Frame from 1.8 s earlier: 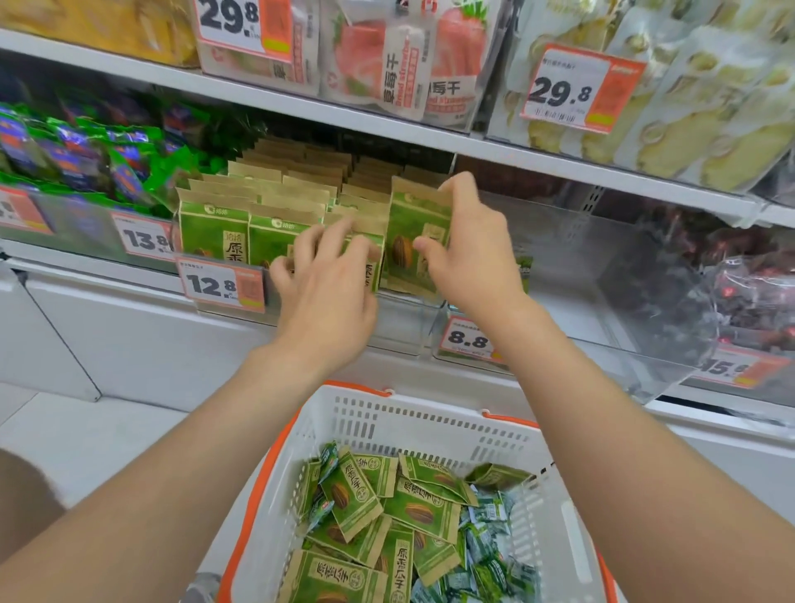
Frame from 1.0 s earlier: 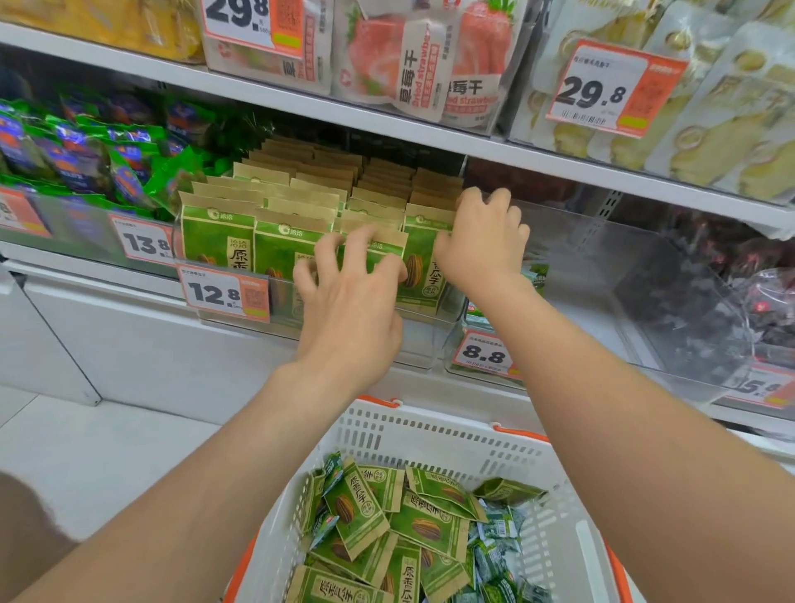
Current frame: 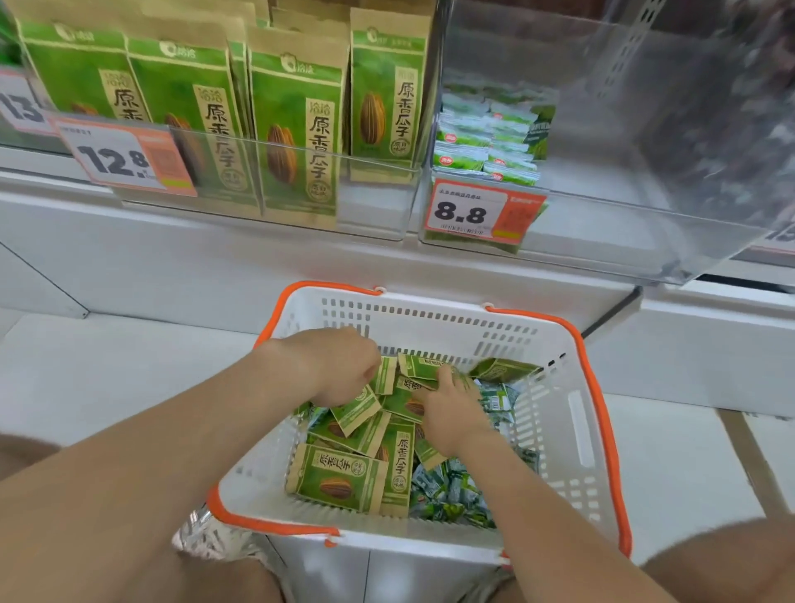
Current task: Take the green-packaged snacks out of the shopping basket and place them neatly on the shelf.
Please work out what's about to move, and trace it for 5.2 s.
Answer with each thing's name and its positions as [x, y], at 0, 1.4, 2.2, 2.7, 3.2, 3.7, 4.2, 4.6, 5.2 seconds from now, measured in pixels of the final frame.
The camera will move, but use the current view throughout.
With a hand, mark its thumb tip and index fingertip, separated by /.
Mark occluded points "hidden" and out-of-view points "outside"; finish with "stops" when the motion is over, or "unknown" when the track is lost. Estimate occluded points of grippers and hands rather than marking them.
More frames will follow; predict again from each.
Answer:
green sunflower seed packet: [431, 372] [384, 277] outside [374, 84] [382, 98] [364, 140] stops
green sunflower seed packet: [353, 405] [353, 405] [353, 405] [353, 405] [353, 405] [353, 405] [353, 405] [337, 404] [360, 321]
left hand: [353, 371]/[354, 386] [381, 179]/[385, 233] [296, 76]/[306, 83] [308, 150]/[323, 137] [321, 157]/[340, 113] [351, 308]/[344, 303] [309, 364]/[313, 379] [304, 354]/[318, 356] [338, 261]/[336, 283]
right hand: [432, 415]/[421, 395] [446, 235]/[424, 299] [489, 25]/[524, 8] [383, 70]/[387, 70] [393, 51]/outside [398, 284]/[382, 282] [370, 410]/[375, 387] [359, 408]/[361, 405] [363, 398]/[352, 364]

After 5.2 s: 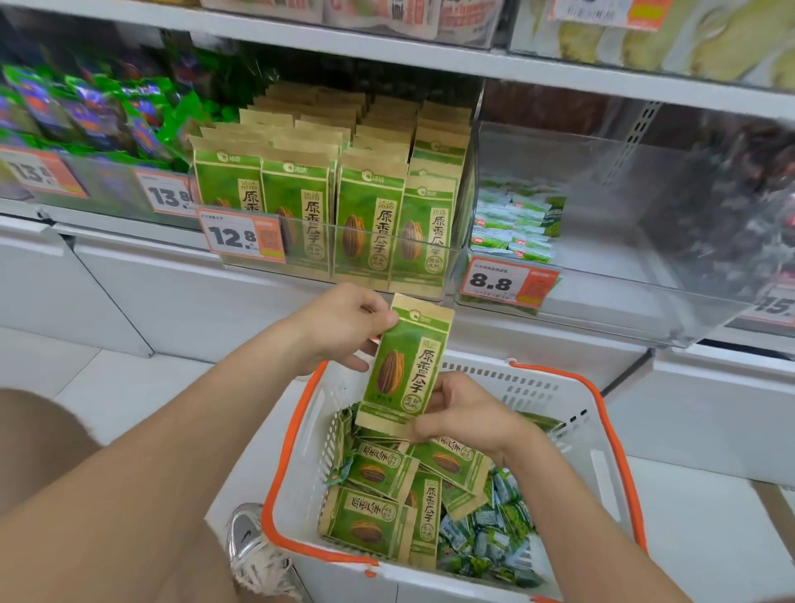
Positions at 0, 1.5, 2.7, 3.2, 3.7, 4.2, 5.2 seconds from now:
green sunflower seed packet: [405, 367] [426, 229] [428, 204] [428, 204] [428, 204] [428, 204] hidden
green sunflower seed packet: [379, 471] [379, 471] [379, 471] [379, 471] [384, 463] [404, 364] [430, 204]
left hand: [393, 317]/[390, 334] [376, 239]/[387, 215] [386, 379]/[386, 380] [337, 452]/[338, 461] [329, 403]/[338, 405] [408, 301]/[402, 321] [358, 254]/[377, 217]
right hand: [407, 434]/[396, 404] [403, 228]/[418, 179] [423, 345]/[410, 349] [409, 504]/[389, 466] [410, 474]/[408, 467] [407, 408]/[407, 363] [428, 192]/[451, 148]

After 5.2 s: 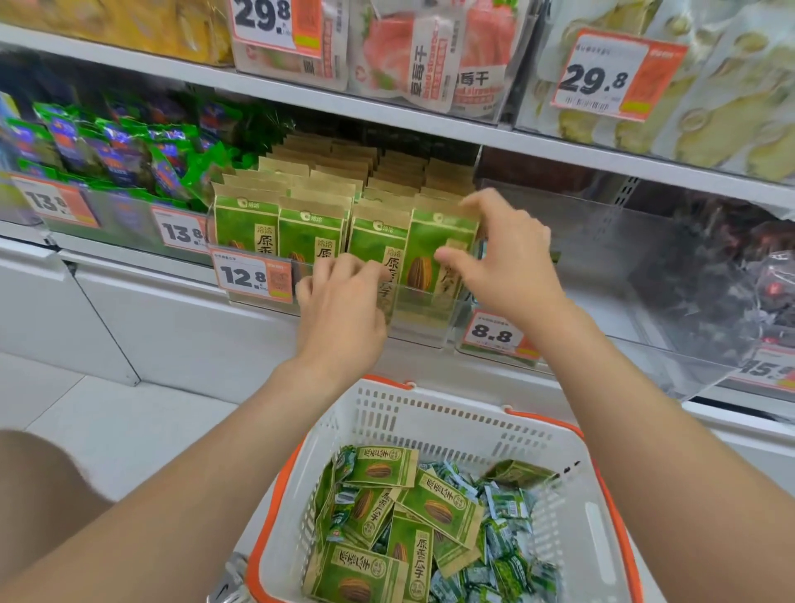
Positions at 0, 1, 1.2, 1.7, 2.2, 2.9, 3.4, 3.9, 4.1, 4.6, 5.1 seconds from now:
green sunflower seed packet: [380, 466] [380, 466] [380, 466] [380, 466] [373, 461] [399, 403] [399, 419] [492, 239] [461, 231] [433, 270] [435, 288]
left hand: [366, 301]/[386, 266] [382, 302]/[390, 261] [402, 315]/[391, 320] [342, 437]/[350, 442] [341, 432]/[353, 436] [355, 366]/[354, 386] [405, 366]/[407, 370] [385, 267]/[394, 256] [386, 296]/[407, 261] [379, 319]/[396, 275] [389, 383]/[387, 387]
right hand: [437, 249]/[460, 210] [439, 256]/[452, 217] [445, 261]/[443, 237] [399, 443]/[392, 439] [390, 469]/[401, 459] [415, 432]/[404, 415] [421, 387]/[414, 389] [525, 246]/[552, 230] [485, 227]/[498, 205] [445, 240]/[447, 217] [432, 372]/[422, 375]

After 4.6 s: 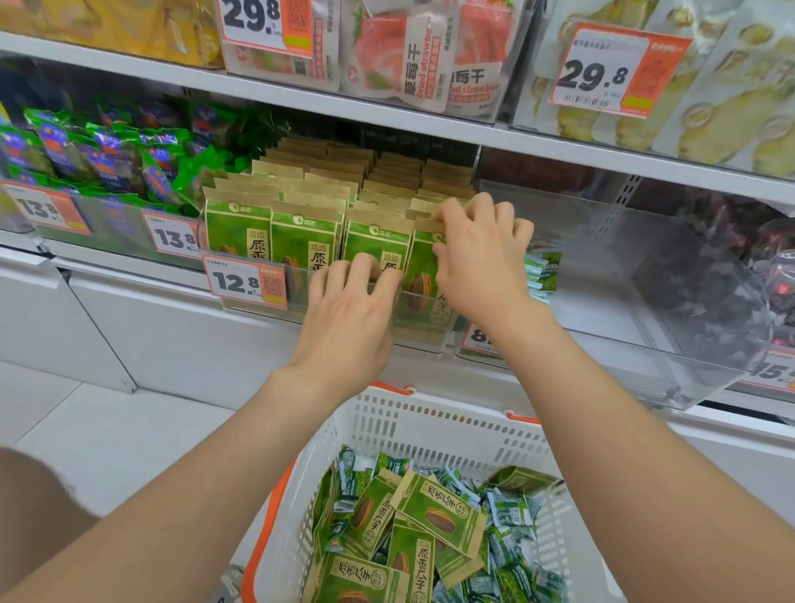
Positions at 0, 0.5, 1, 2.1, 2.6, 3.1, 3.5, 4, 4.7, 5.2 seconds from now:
green sunflower seed packet: [430, 274] [431, 293] [431, 293] [431, 293] [431, 293] hidden hidden hidden hidden hidden
green sunflower seed packet: [439, 512] [439, 512] [424, 501] [395, 397] [490, 251] [427, 281] [420, 287] [428, 299] stops
green sunflower seed packet: [323, 504] [323, 504] [323, 504] [323, 504] [323, 504] [323, 504] [323, 504] [323, 504] [330, 504] [354, 462]
left hand: [375, 324]/[392, 280] [387, 390]/[385, 394] [362, 465]/[362, 480] [379, 330]/[385, 343] [367, 288]/[386, 269] [364, 292]/[381, 214] [363, 288]/[372, 241] [362, 405]/[364, 403] [312, 456]/[320, 467] [318, 497]/[356, 437]
right hand: [442, 243]/[444, 219] [430, 378]/[419, 382] [438, 525]/[439, 477] [412, 397]/[414, 381] [498, 277]/[518, 253] [427, 256]/[427, 234] [410, 272]/[421, 247] [434, 373]/[421, 339] [315, 560]/[324, 534] [377, 451]/[371, 461]

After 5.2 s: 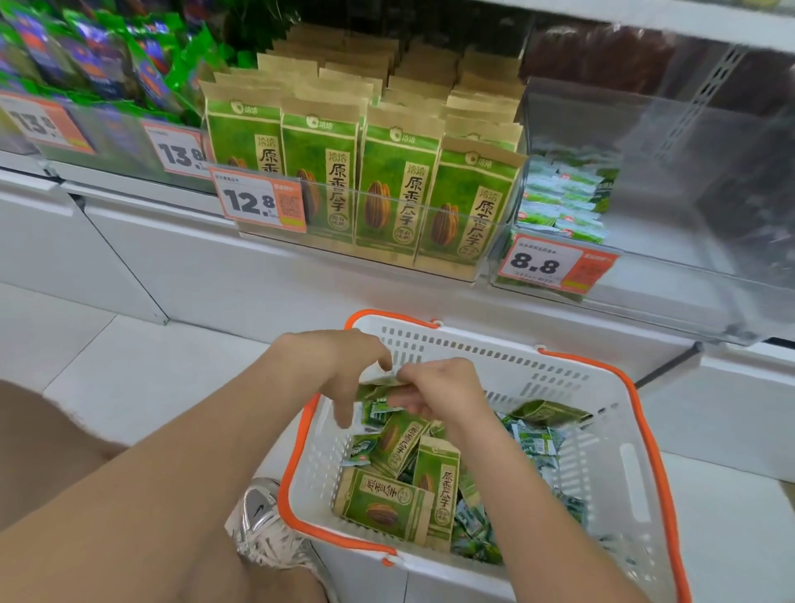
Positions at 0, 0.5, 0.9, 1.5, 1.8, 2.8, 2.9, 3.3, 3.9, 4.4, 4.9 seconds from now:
green sunflower seed packet: [383, 390] [450, 330] [503, 260] [490, 170] [489, 152] [462, 208] [463, 205] [480, 206] stops
green sunflower seed packet: [384, 505] [384, 505] [384, 505] [384, 505] [384, 505] [384, 505] [384, 505] [384, 505] [408, 517] [431, 470] [462, 297]
left hand: [347, 422]/[383, 367] [435, 326]/[426, 317] [454, 291]/[450, 276] [408, 167]/[454, 118] [442, 110]/[462, 118] [465, 110]/[470, 125] [463, 103]/[467, 122] [523, 253]/[507, 260] [415, 490]/[428, 487] [440, 431]/[438, 438] [403, 300]/[412, 287]
right hand: [406, 380]/[399, 390] [485, 311]/[481, 309] [515, 251]/[545, 214] [500, 184]/[514, 151] [485, 186]/[542, 125] [451, 168]/[467, 159] [459, 168]/[481, 144] [521, 344]/[529, 338] [530, 433]/[514, 430] [513, 397]/[501, 399] [485, 327]/[507, 314]

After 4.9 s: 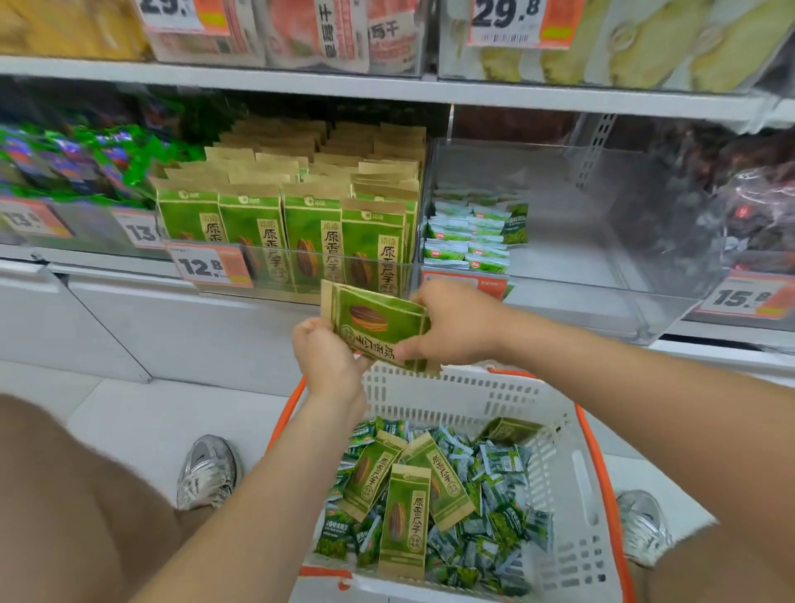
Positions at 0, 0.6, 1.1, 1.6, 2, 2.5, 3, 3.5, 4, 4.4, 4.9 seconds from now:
green sunflower seed packet: [379, 328] [365, 259] [326, 157] [313, 227] [313, 239] [312, 243] [312, 243] [312, 243] [312, 243] [312, 243] hidden
green sunflower seed packet: [509, 430] [509, 430] [509, 430] [509, 430] [509, 430] [509, 430] [509, 430] [484, 426] [427, 410] [430, 352] [395, 237]
left hand: [336, 336]/[345, 324] [327, 210]/[334, 215] [286, 166]/[311, 151] [284, 176]/[299, 179] [295, 172]/[295, 183] [372, 316]/[372, 319] [426, 404]/[414, 409] [423, 407]/[418, 417] [404, 405]/[415, 375] [414, 368]/[419, 358] [384, 192]/[344, 178]
right hand: [397, 352]/[416, 339] [351, 234]/[366, 220] [336, 149]/[359, 147] [313, 199]/[315, 179] [301, 199]/[321, 196] [405, 335]/[425, 326] [509, 389]/[513, 396] [522, 435]/[521, 439] [456, 380]/[440, 384] [427, 301]/[437, 267] [411, 232]/[402, 191]

